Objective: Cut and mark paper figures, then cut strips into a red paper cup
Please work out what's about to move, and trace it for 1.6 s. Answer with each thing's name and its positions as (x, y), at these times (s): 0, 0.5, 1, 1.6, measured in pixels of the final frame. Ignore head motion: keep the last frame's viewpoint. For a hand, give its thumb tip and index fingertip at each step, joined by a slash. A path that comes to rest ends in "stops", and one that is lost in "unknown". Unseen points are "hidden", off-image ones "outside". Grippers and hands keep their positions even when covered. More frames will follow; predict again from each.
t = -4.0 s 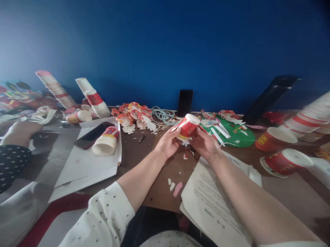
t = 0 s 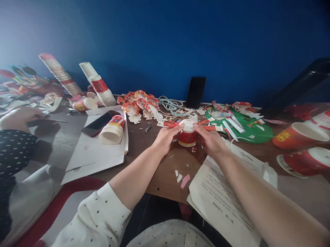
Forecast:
red paper cup with cut strips: (188, 134) (186, 137) (186, 137) (187, 144)
left hand: (184, 124)/(186, 125) (184, 127)/(182, 128) (184, 128)/(183, 128) (184, 135)/(180, 134)

